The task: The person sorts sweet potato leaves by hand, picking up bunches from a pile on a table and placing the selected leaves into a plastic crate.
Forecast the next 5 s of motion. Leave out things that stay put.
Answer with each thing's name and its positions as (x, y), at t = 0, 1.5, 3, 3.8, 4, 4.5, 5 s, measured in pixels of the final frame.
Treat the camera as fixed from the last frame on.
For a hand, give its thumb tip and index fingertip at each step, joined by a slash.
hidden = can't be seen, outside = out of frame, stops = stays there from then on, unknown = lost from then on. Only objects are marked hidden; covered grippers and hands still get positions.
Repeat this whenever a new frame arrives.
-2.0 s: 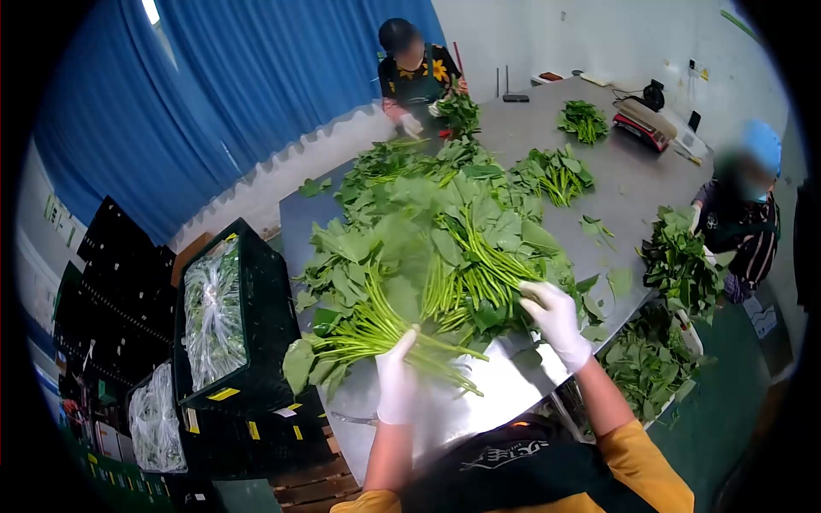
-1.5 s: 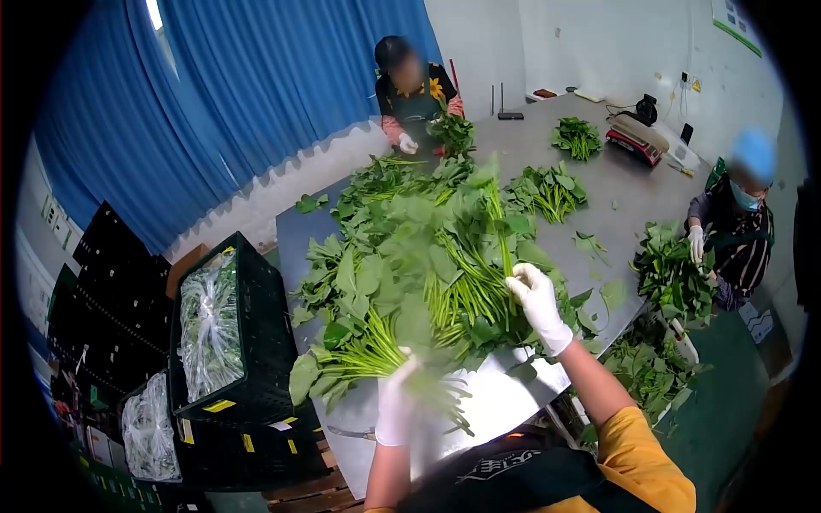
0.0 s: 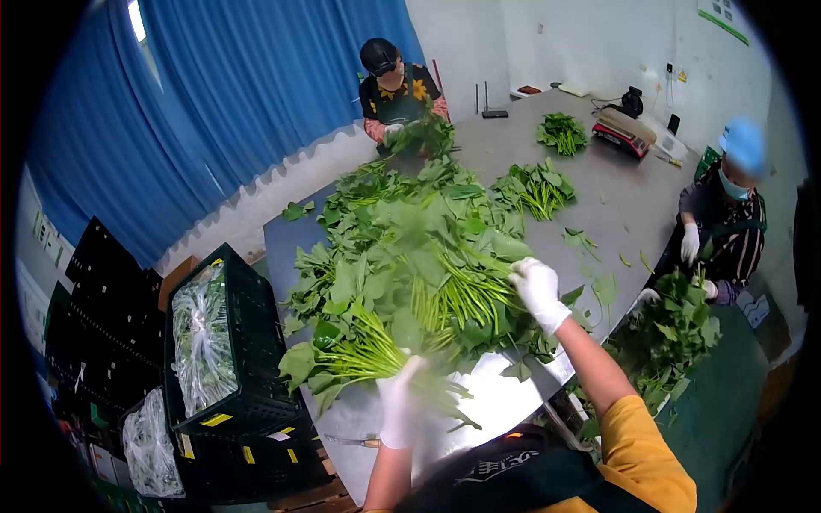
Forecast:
large bunch of sweet potato leaves: (368, 349) (386, 344) (372, 346) (393, 346) (384, 350) (361, 359) (359, 357)
sweet potato stem: (494, 254) (519, 303) (411, 310) hidden hidden hidden hidden
left hand: (422, 360)/(410, 355) (445, 362)/(436, 348) (422, 354)/(415, 343) (448, 364)/(441, 353) (424, 367)/(421, 350) (408, 371)/(401, 355) (415, 367)/(407, 360)
right hand: (514, 278)/(517, 268) (509, 348)/(500, 351) (472, 351)/(476, 345) (500, 363)/(496, 367) (551, 359)/(544, 358) (566, 329)/(582, 314) (517, 310)/(519, 290)

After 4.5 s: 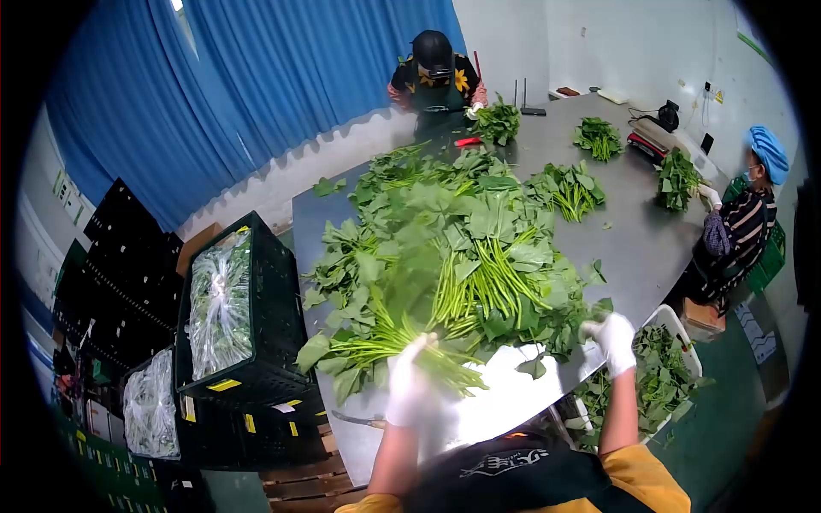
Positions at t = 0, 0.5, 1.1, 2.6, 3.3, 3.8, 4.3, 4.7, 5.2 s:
large bunch of sweet potato leaves: (385, 336) (383, 334) (418, 328) (413, 327) (417, 314) (415, 311) (354, 328) (380, 329) (403, 321)
sweet potato stem: hidden hidden hidden (523, 273) (468, 283) hidden hidden hidden hidden
sweet potato stem: hidden hidden hidden hidden hidden hidden (502, 266) (534, 266) (458, 327)
left hand: (431, 353)/(426, 336) (437, 349)/(430, 342) (478, 360)/(473, 343) (456, 344)/(447, 329) (472, 339)/(461, 319) (460, 331)/(458, 321) (383, 337)/(376, 324) (420, 342)/(409, 328) (457, 340)/(446, 327)
right hand: (586, 331)/(602, 318) (542, 305)/(547, 285) (462, 338)/(480, 338) (538, 305)/(540, 295) (499, 352)/(502, 346) (603, 334)/(598, 321) (525, 302)/(516, 311) (506, 341)/(491, 358) (489, 371)/(486, 386)

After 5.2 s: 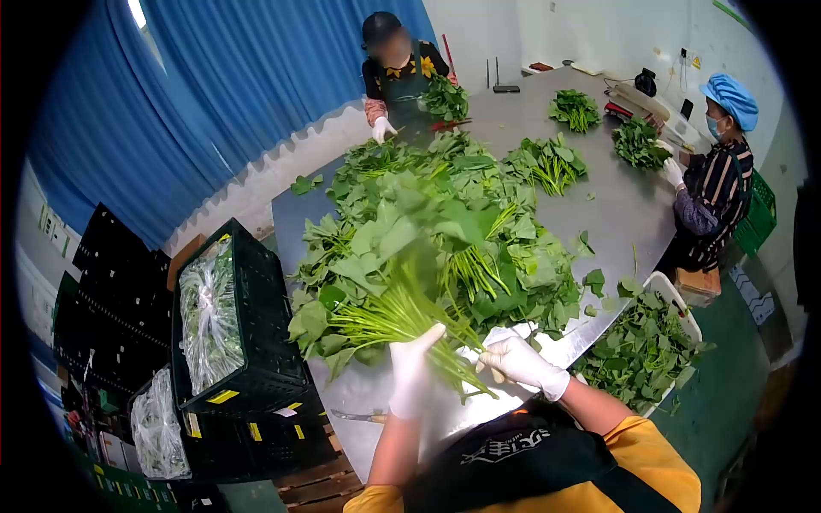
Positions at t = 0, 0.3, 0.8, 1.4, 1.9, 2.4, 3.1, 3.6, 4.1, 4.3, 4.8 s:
large bunch of sweet potato leaves: (385, 314) (385, 320) (406, 309) (426, 310) (384, 331) (363, 373) (321, 449) (336, 481) (494, 409) (559, 406) (626, 413)
wooden-handled knife: (364, 417) (364, 417) (364, 417) (364, 417) (364, 417) hidden hidden (353, 417) (534, 393) (593, 375) (639, 414)
left hand: (442, 328)/(430, 315) (431, 328)/(421, 319) (457, 332)/(450, 321) (476, 351)/(488, 325) (448, 350)/(446, 333) (431, 389)/(423, 378) (383, 435)/(381, 426) (318, 459)/(315, 454) (507, 383)/(496, 379) (578, 366)/(570, 353) (642, 381)/(639, 369)
right hand: (479, 356)/(478, 372) (479, 355)/(478, 363) (471, 353)/(463, 352) (551, 329)/(542, 330) (507, 334)/(504, 306) (421, 410)/(413, 409) (362, 458)/(364, 457) (380, 421)/(379, 412) (547, 389)/(551, 382) (591, 382)/(601, 377) (632, 423)/(634, 424)

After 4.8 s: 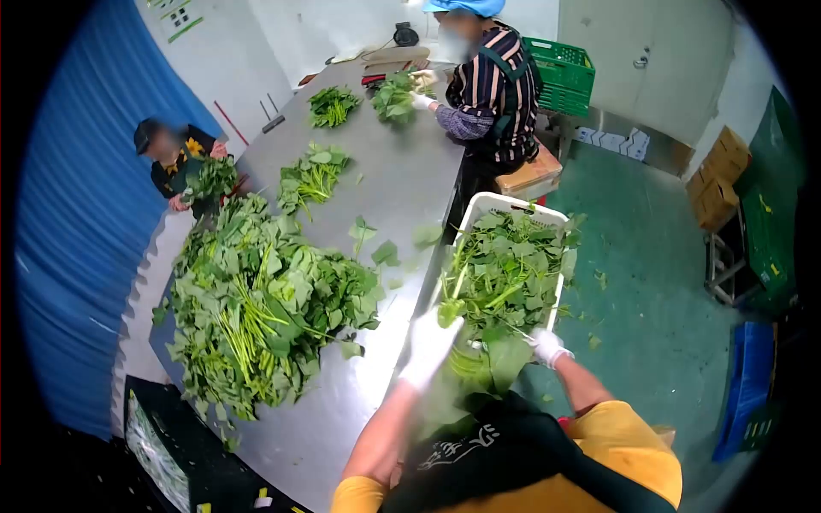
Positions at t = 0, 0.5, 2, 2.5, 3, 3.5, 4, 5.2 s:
large bunch of sweet potato leaves: (468, 359) (409, 368) (149, 411) (178, 325) (254, 147) (296, 156) (327, 164) (327, 164)
wooden-handled knife: (522, 335) hidden (303, 427) stops
left hand: (462, 322)/(455, 312) (412, 313)/(411, 314) (174, 416)/(165, 413) (243, 322)/(239, 283) (223, 321)/(215, 298) unknown
right hand: (525, 344)/(531, 343) (477, 305)/(482, 298) (293, 462)/(289, 464) (240, 357)/(242, 341) (280, 179)/(279, 165) unknown

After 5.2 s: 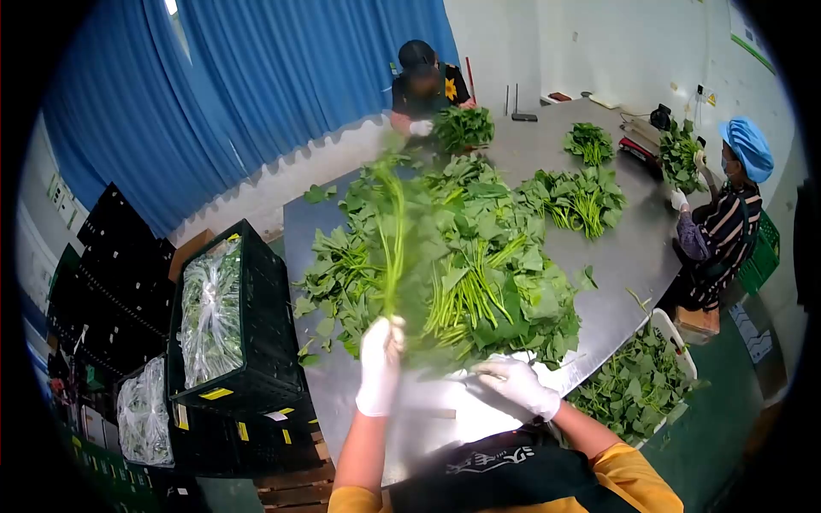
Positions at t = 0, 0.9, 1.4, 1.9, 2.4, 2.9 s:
small bunch of sweet potato leaves: (393, 244) (422, 282) (375, 289) (413, 301) (374, 301) (372, 306)
left hand: (389, 325)/(399, 325) (459, 349)/(451, 337) (429, 343)/(432, 336) (443, 353)/(443, 349) (412, 349)/(407, 339) (435, 341)/(438, 329)
right hand: (483, 377)/(477, 370) (473, 375)/(477, 369) (591, 329)/(567, 321) (479, 357)/(475, 358) (506, 313)/(510, 300) (504, 327)/(503, 323)

